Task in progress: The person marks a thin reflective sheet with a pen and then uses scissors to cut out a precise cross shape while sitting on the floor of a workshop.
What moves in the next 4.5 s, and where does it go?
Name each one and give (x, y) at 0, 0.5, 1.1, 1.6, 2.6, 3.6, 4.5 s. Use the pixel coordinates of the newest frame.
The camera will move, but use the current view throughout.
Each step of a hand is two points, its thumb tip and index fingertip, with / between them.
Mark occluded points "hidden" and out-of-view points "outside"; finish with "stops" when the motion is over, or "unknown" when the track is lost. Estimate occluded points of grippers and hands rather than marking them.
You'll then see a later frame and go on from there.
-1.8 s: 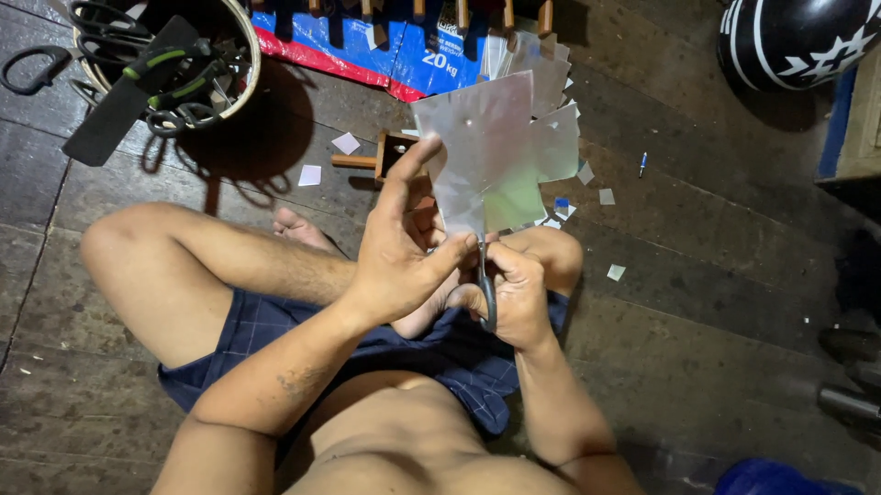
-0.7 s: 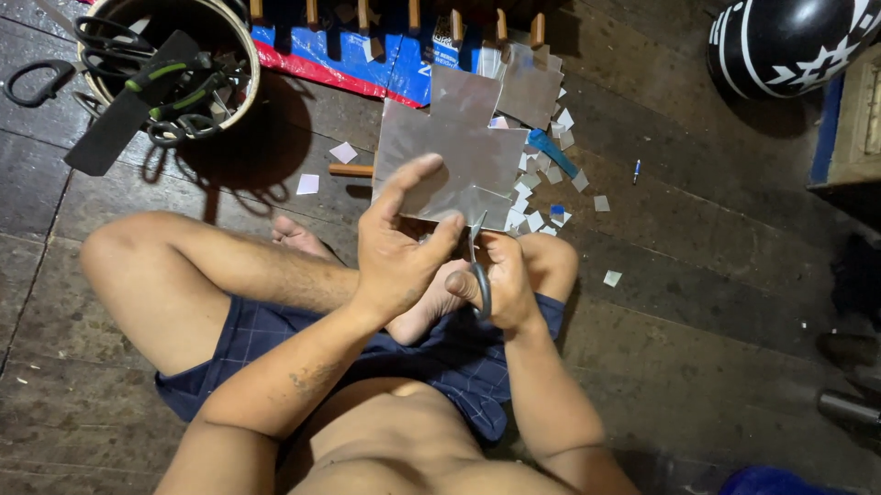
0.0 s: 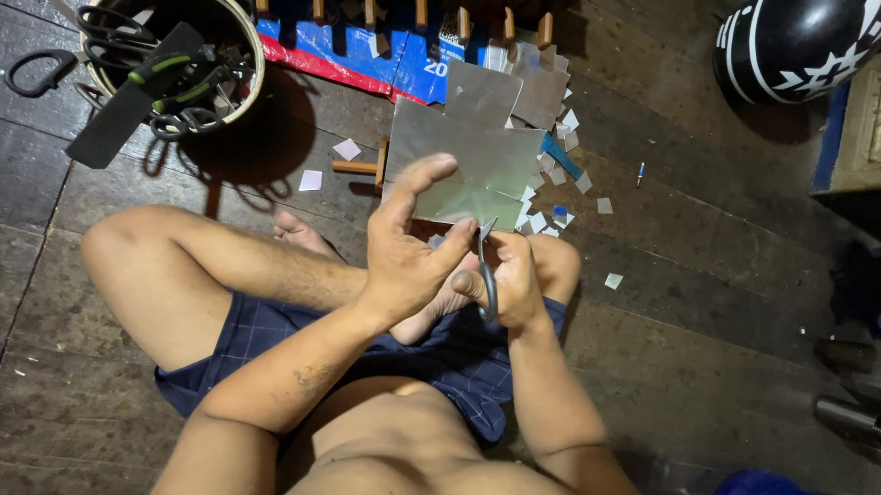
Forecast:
thin reflective cross-shaped sheet: (465, 150) (466, 149) (467, 146) (472, 146) (503, 175) (484, 177) (484, 157)
scissors with dark gray handles: (483, 261) (482, 257) (482, 250) (487, 252) (581, 272) (578, 230) (483, 276)
left hand: (471, 220)/(449, 160) (470, 221)/(450, 161) (472, 220)/(451, 157) (476, 224)/(452, 157) (488, 237)/(466, 170) (458, 219)/(423, 147) (450, 216)/(414, 165)
right hand: (450, 286)/(453, 251) (449, 280)/(454, 251) (433, 281)/(448, 245) (443, 283)/(455, 258) (524, 232)/(575, 258) (543, 223)/(572, 224) (457, 305)/(448, 272)

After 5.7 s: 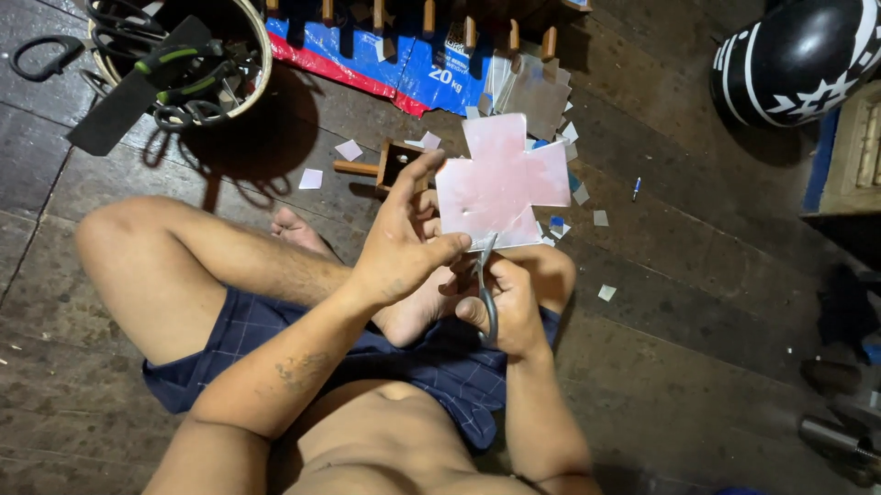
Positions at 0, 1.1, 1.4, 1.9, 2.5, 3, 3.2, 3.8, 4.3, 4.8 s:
right hand: (449, 305)/(451, 266) (448, 307)/(450, 272) (444, 308)/(446, 276) (449, 307)/(444, 269) (450, 310)/(457, 280) (465, 320)/(456, 270) (463, 318)/(455, 260) (454, 317)/(459, 278) (449, 309)/(458, 274) (444, 306)/(459, 279)

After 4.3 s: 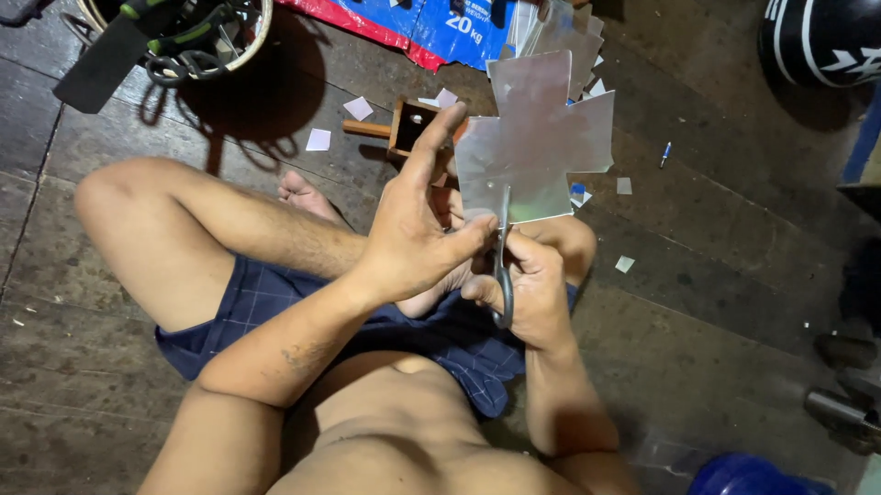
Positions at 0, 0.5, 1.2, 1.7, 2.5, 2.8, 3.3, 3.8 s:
thin reflective cross-shaped sheet: (530, 140) (523, 140) (524, 142) (482, 114) (468, 114) (469, 119) (474, 117) (478, 115)
scissors with dark gray handles: (502, 257) (499, 258) (498, 257) (487, 280) (483, 250) stops
left hand: (484, 229)/(458, 111) (481, 224)/(452, 111) (481, 224)/(451, 111) (465, 171)/(434, 104) (460, 194)/(445, 128) (469, 193)/(444, 119) (467, 194)/(445, 121) (475, 197)/(455, 126)
right hand: (460, 289)/(471, 250) (455, 285)/(471, 255) (451, 284)/(475, 258) (436, 322)/(449, 245) (429, 274)/(441, 227) (438, 272)/(443, 230) (451, 274)/(452, 231) (446, 269)/(449, 228)

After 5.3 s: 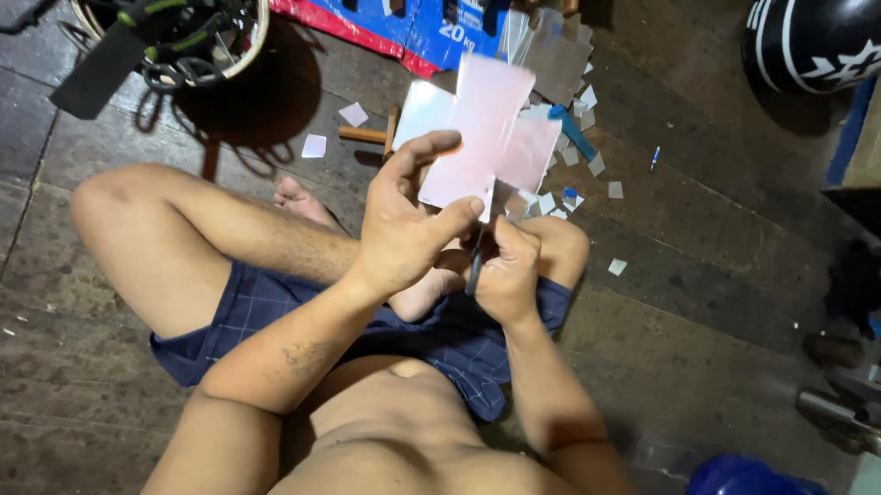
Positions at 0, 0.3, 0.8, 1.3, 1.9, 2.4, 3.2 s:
thin reflective cross-shaped sheet: (480, 135) (479, 141) (503, 173) (460, 116) (383, 133) (389, 133) (395, 158)
scissors with dark gray handles: (478, 253) (538, 257) (551, 266) (524, 212) (542, 169) (521, 177) hidden
left hand: (475, 208)/(450, 140) (470, 205)/(440, 145) (489, 233)/(451, 163) (456, 195)/(360, 92) (418, 188)/(396, 153) (398, 179)/(382, 179) (367, 181)/(319, 129)
right hand: (431, 253)/(461, 237) (483, 237)/(526, 227) (508, 231)/(555, 246) (500, 209)/(519, 187) (515, 175)/(559, 146) (523, 193)/(527, 178) (487, 192)/(498, 152)

